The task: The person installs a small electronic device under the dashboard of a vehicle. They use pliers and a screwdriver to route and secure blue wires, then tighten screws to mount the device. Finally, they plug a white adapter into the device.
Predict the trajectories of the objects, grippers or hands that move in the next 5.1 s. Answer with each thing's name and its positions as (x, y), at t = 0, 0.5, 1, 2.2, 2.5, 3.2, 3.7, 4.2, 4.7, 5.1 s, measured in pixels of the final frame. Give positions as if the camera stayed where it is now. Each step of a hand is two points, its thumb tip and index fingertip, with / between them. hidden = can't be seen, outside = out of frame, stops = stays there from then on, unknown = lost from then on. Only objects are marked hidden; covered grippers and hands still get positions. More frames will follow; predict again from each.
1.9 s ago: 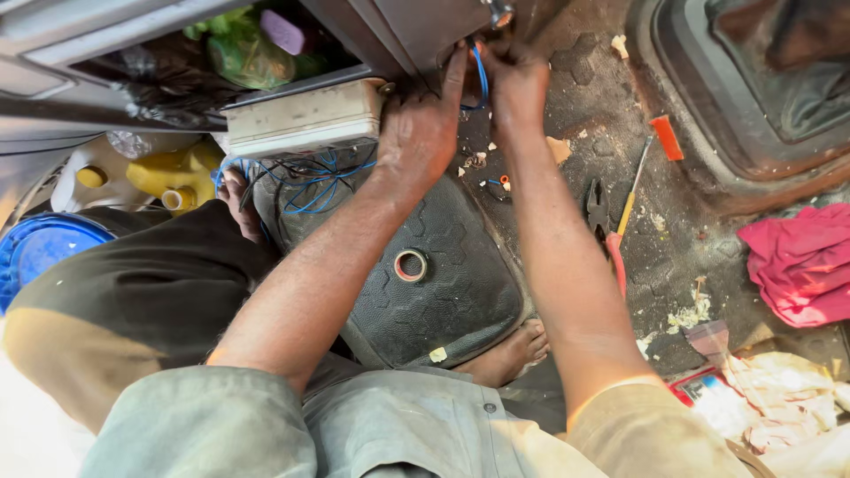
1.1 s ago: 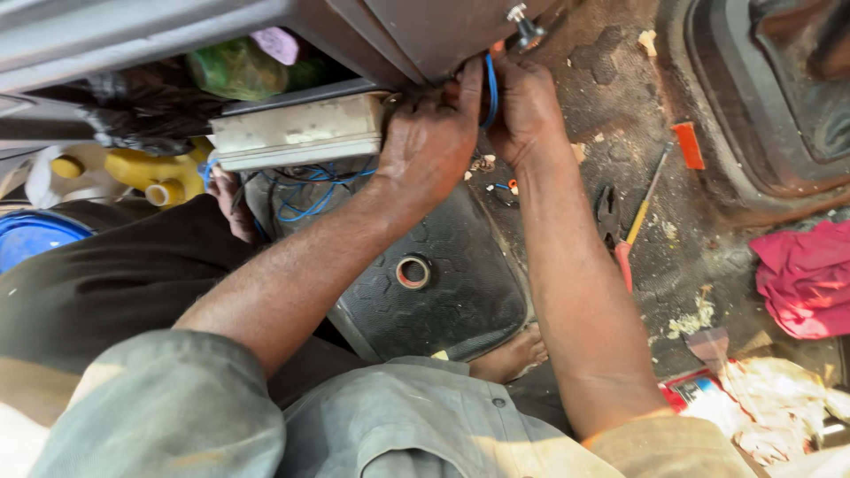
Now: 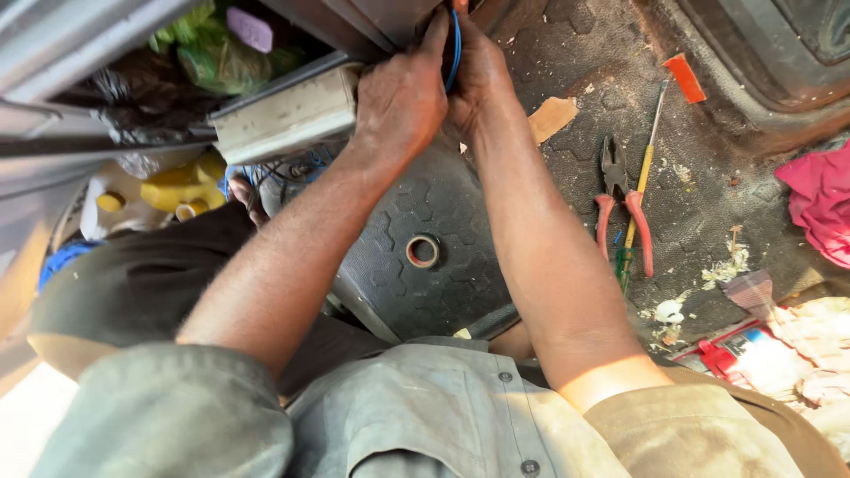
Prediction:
green-handled screwdriver with yellow shaft: (641, 183) (641, 183) (617, 193) (346, 102) (365, 115) (333, 176) (357, 186) (372, 197) (362, 190) (439, 225)
blue power wire: (456, 50) (425, 62) (422, 66) (425, 53) (428, 46) (426, 77) (419, 97) (407, 81) (398, 75) (393, 74)
left hand: (428, 70)/(436, 4) (638, 168)/(644, 165) (614, 181)/(625, 174) (343, 130)/(349, 108) (385, 79)/(393, 50) (395, 82)/(393, 62) (391, 107)/(387, 86) (399, 94)/(392, 75) (394, 86)/(388, 59) (443, 181)/(456, 147)
right hand: outside/(435, 15) outside/(421, 10) outside/(412, 28) outside/(419, 18) outside/(421, 6) (436, 16)/(415, 42) (430, 36)/(394, 69) (423, 27)/(392, 47) (407, 16)/(385, 44) (409, 20)/(386, 43)

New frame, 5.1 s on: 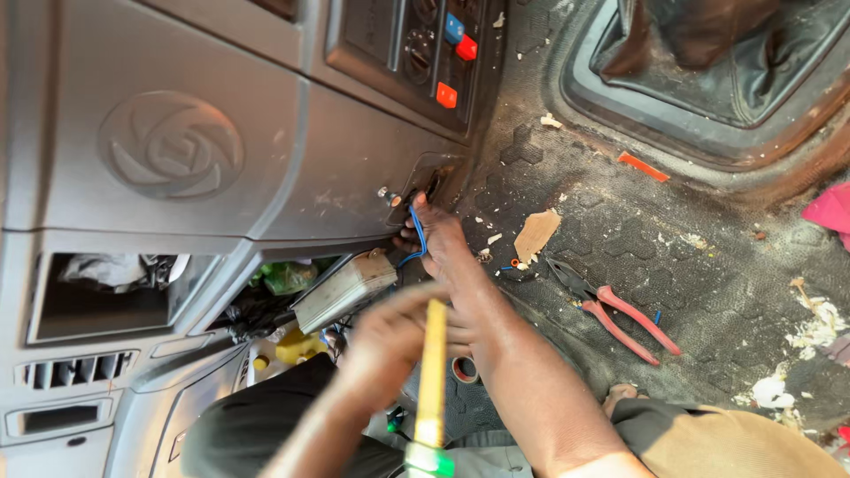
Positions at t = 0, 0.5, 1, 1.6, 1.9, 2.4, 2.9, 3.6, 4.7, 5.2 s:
green-handled screwdriver with yellow shaft: (433, 365) (446, 157) (473, 98) (452, 105) (464, 112) (475, 122) (486, 126) (475, 117) (499, 128) (495, 125)
left hand: (438, 325)/(450, 293) (418, 188)/(413, 169) (469, 136)/(460, 123) (436, 154)/(429, 140) (440, 158)/(430, 144) (456, 164)/(438, 146) (457, 168)/(441, 152) (456, 163)/(435, 148) (453, 172)/(450, 150) (453, 168)/(448, 150)

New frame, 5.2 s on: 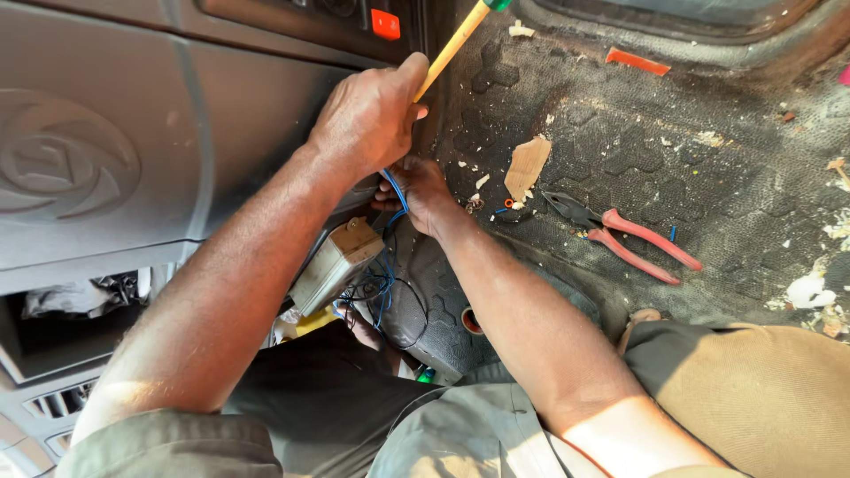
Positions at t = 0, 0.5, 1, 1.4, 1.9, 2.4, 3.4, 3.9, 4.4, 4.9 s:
green-handled screwdriver with yellow shaft: (454, 45) (434, 27) (435, 35) (448, 41) (467, 46) (477, 64) (22, 240) (113, 285) (281, 245) (469, 246)
blue power wire: (398, 193) (394, 194) (386, 194) (391, 198) (388, 198) (384, 200) (397, 175) (408, 155) (439, 128) (409, 180)
left hand: (419, 108)/(406, 88) (415, 98)/(395, 80) (411, 108)/(395, 84) (414, 112)/(400, 92) (427, 109)/(420, 84) (422, 120)/(421, 95) (213, 245)/(201, 241) (247, 319)/(243, 317) (320, 312)/(315, 302) (482, 313)/(478, 288)
right hand: (382, 160)/(379, 170) (386, 161)/(380, 172) (378, 159)/(376, 176) (380, 165)/(379, 174) (380, 162)/(377, 170) (379, 165)/(375, 174) (381, 146)/(381, 158) (382, 121)/(389, 136) (439, 156)/(438, 142) (493, 203)/(485, 207)

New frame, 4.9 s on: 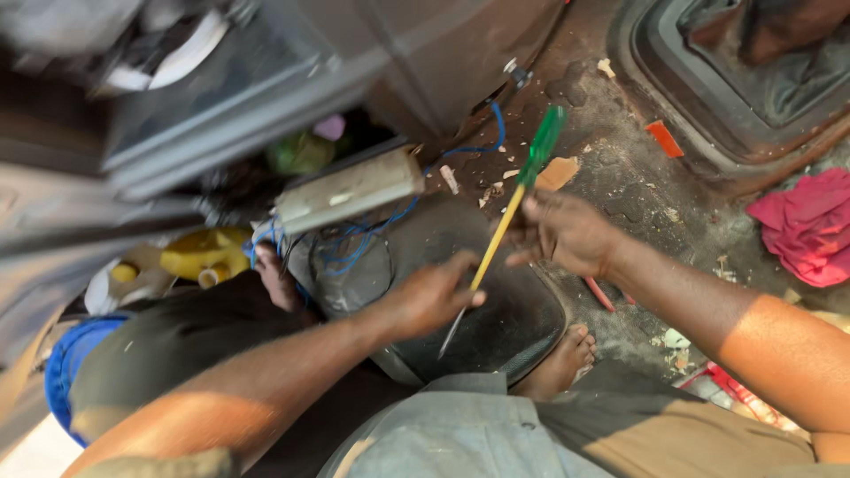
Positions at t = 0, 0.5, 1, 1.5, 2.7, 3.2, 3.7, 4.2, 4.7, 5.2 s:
green-handled screwdriver with yellow shaft: (503, 226) (637, 244) (623, 256) (620, 246) stops
tangle of blue and black wires: (343, 250) (343, 250) (319, 243) (343, 237) (333, 248) (253, 255) (261, 249) (309, 232) (305, 219) (290, 225)
left hand: (481, 292)/(474, 269) (416, 354)/(416, 332) (345, 271)/(338, 261) (371, 235)/(373, 203) (338, 240)/(338, 227) (245, 217)/(249, 213) (272, 222)/(283, 212) (322, 209)/(320, 203) (318, 172)/(318, 158) (293, 194)/(294, 192)
right hand: (531, 198)/(507, 199) (627, 223)/(639, 214) (627, 294)/(654, 266) outside/(654, 433) (559, 361)/(578, 321) (593, 381)/(623, 332) (592, 371)/(616, 327) (557, 372)/(573, 337) (541, 374)/(556, 341) (524, 370)/(543, 335)

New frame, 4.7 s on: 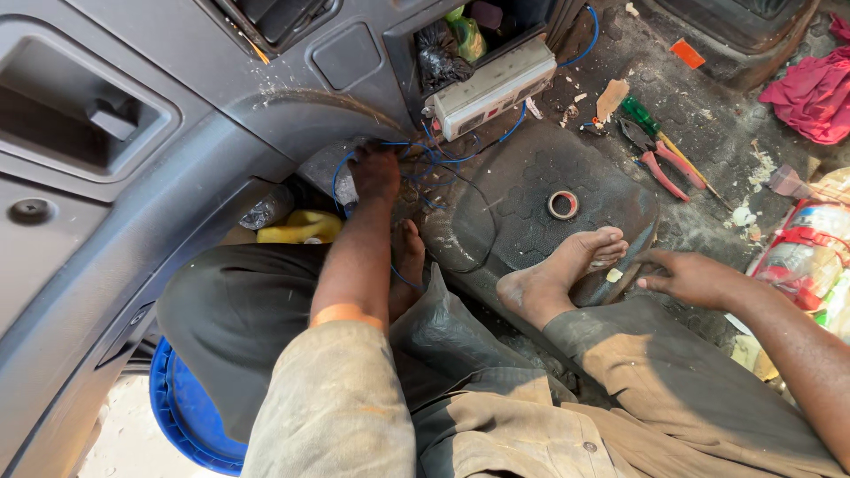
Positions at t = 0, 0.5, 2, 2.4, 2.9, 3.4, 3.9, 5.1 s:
white box-shaped electronic device: (491, 88) (491, 88) (491, 88) (491, 88) (491, 88) (492, 85) (500, 86) (488, 107)
tangle of blue and black wires: (405, 173) (388, 184) outside (692, 219) (646, 212) stops
left hand: (390, 152)/(386, 142) (364, 179)/(361, 182) unknown
right hand: (640, 283)/(638, 258) (621, 287)/(623, 257) (845, 183)/(814, 168) (722, 232)/(730, 226) (664, 206)/(668, 174) (525, 123)/(528, 98) (534, 101)/(547, 76) (520, 88)/(511, 75)

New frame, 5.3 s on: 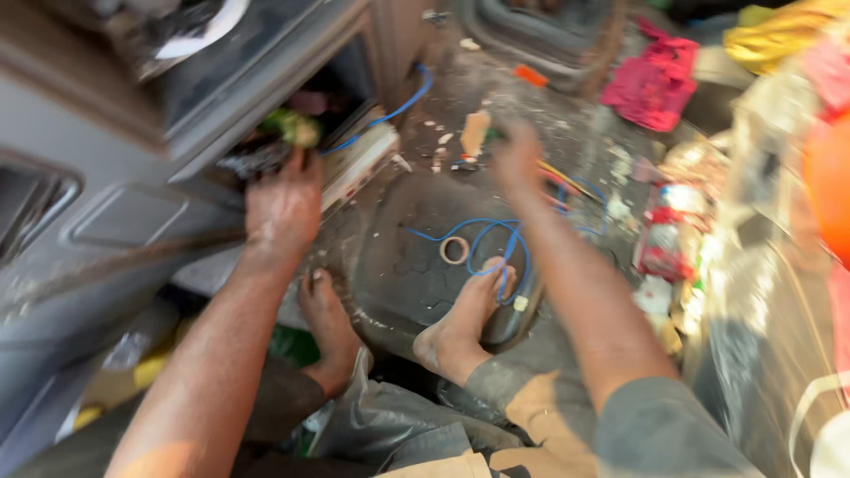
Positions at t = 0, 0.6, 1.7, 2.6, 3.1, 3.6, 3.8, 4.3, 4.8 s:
green-handled screwdriver with yellow shaft: (551, 171) (557, 164) (450, 106) (352, 63) (415, 33) (556, 161) (527, 184) (358, 260) outside
white box-shaped electronic device: (353, 165) (348, 169) (366, 146) (367, 144) (369, 143) (337, 170) stops
left hand: (305, 186)/(308, 156) (300, 182)/(301, 155) (326, 138)/(327, 131) (325, 133)/(328, 113) (330, 141)/(330, 128) (436, 162)/(453, 168) (417, 150)/(430, 152) (65, 146)/(146, 123) outside
right hand: (495, 140)/(490, 125) (519, 147)/(531, 134) (486, 88)/(524, 62) (360, 15)/outside outside (614, 145)/(624, 141) (597, 204)/(584, 183) (384, 302)/(359, 264) (63, 464)/(68, 436)

